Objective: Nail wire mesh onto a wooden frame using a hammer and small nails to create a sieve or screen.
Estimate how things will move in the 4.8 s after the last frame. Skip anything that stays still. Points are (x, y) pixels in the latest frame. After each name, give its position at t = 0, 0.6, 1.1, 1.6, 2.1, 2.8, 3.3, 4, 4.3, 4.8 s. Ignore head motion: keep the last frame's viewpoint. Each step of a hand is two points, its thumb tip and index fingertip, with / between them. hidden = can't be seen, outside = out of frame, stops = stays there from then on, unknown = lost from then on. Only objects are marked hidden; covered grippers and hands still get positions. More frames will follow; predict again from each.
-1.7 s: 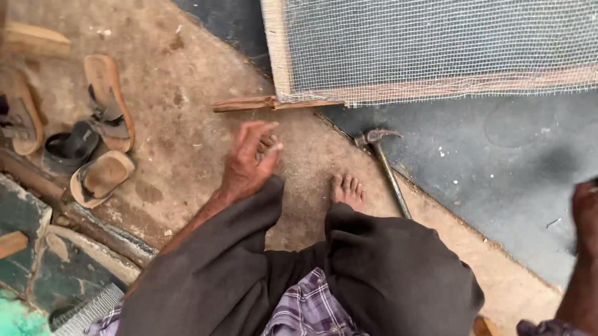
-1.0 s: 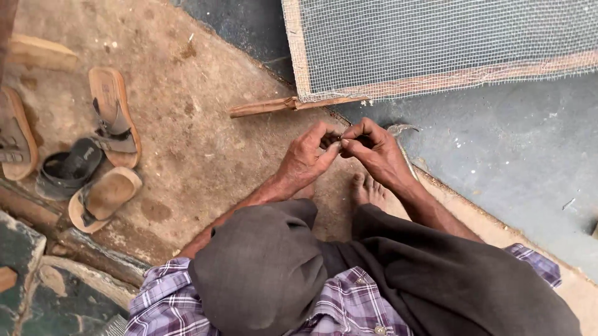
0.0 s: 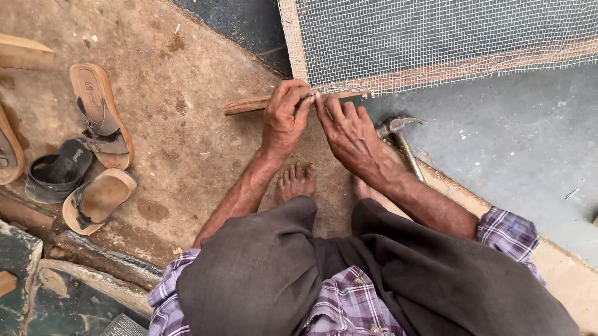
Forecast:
metal claw hammer: (408, 154) (408, 154) (413, 159) (355, 122) (382, 116) (390, 140) (362, 136) (404, 124) (406, 128) (410, 124)
left hand: (312, 99)/(311, 93) (313, 98)/(313, 90) (314, 103)/(316, 92) (315, 103)/(314, 93) (311, 103)/(313, 93) (305, 91)/(303, 88) (306, 91)/(303, 87) (311, 76)/(308, 79) (326, 88)/(324, 94) (303, 93)/(300, 91)
right hand: (340, 123)/(321, 95) (340, 125)/(327, 96) (415, 185)/(418, 165) (367, 158)/(364, 126) (389, 150)/(392, 121) (390, 163)/(384, 141) (368, 160)/(360, 138) (403, 152)/(416, 123) (401, 159)/(420, 129) (406, 154)/(424, 124)

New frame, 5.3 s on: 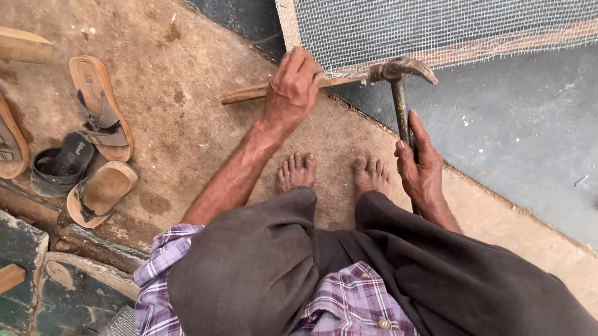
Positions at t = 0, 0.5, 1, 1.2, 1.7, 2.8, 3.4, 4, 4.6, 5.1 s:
metal claw hammer: (402, 112) (391, 111) (348, 112) (353, 101) (358, 131) (411, 167) (447, 181) (402, 236) stops
wooden frame with wire mesh: (439, 30) (439, 30) (439, 30) (439, 30) (439, 30) (464, 19) (415, 10) (400, 2) stops
left hand: (317, 73)/(315, 74) (315, 89)/(312, 83) (283, 74)/(273, 45) (288, 75)/(280, 48) (285, 72)/(279, 52) (298, 99)/(283, 80) (181, 88)/(166, 66) (264, 75)/(253, 54) (267, 69)/(264, 50) (278, 62)/(271, 40)
right hand: (400, 146)/(414, 115) (391, 143)/(404, 111) (375, 132)/(351, 111) (378, 126)/(363, 101) (380, 145)/(360, 132) (409, 188)/(418, 166) (445, 202)/(452, 196) (322, 96)/(314, 66) (288, 64)/(279, 49) (286, 62)/(286, 53)

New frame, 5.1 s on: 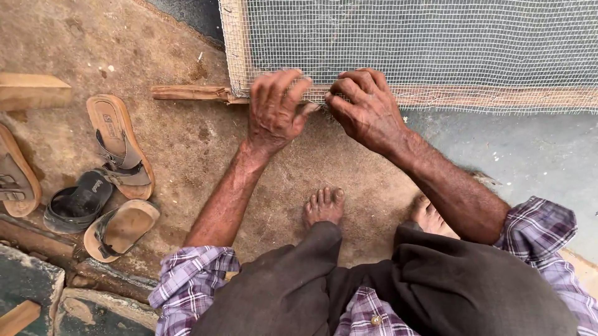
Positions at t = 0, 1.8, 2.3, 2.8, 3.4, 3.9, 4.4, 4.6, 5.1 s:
left hand: (318, 107)/(314, 87) outside outside outside (303, 150)/(292, 124) (312, 134)/(305, 129) (308, 118)/(281, 72) (308, 108)/(284, 61) (257, 128)/(244, 114)

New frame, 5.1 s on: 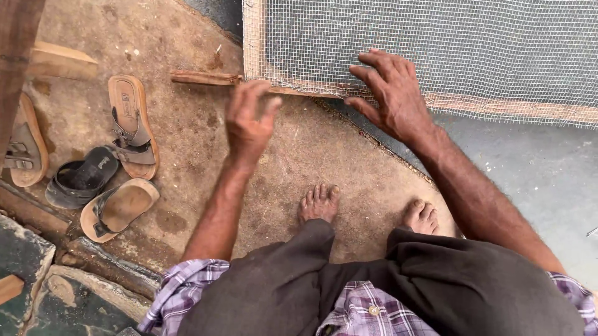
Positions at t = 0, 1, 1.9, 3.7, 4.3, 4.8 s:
left hand: (279, 99)/(268, 84) (346, 101)/(310, 42) (341, 100)/(310, 38) (339, 88)/(311, 40) (345, 92)/(317, 46) (347, 87)/(320, 41)
right hand: (348, 104)/(354, 65) (350, 105)/(363, 70) (363, 105)/(381, 36) (367, 96)/(398, 20) (363, 108)/(371, 73) (367, 100)/(373, 72)

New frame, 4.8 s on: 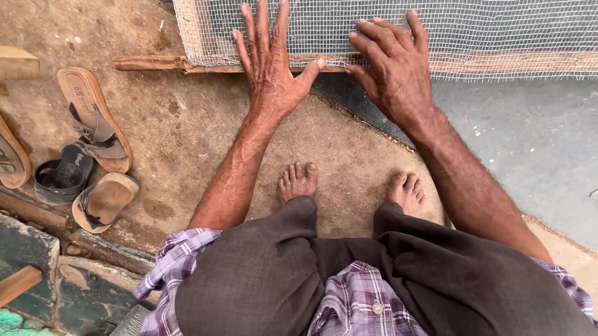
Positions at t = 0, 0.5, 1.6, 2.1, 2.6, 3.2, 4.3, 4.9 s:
left hand: (323, 60)/(283, 8) (316, 51)/outside (361, 67)/(345, 0) (360, 52)/outside (334, 33)/outside (346, 58)/outside (350, 54)/outside (366, 60)/(355, 0)
right hand: (347, 74)/(351, 40) (346, 64)/outside (367, 72)/(375, 55) (369, 63)/outside unknown

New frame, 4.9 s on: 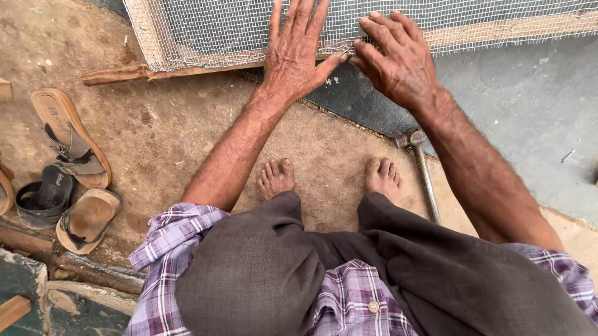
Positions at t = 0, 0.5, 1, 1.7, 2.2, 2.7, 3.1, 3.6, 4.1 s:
left hand: (342, 56)/outside (346, 58)/(327, 0) (342, 46)/outside (353, 61)/(343, 0) (357, 62)/(337, 2) (353, 58)/outside (351, 70)/outside (362, 68)/outside (353, 54)/outside

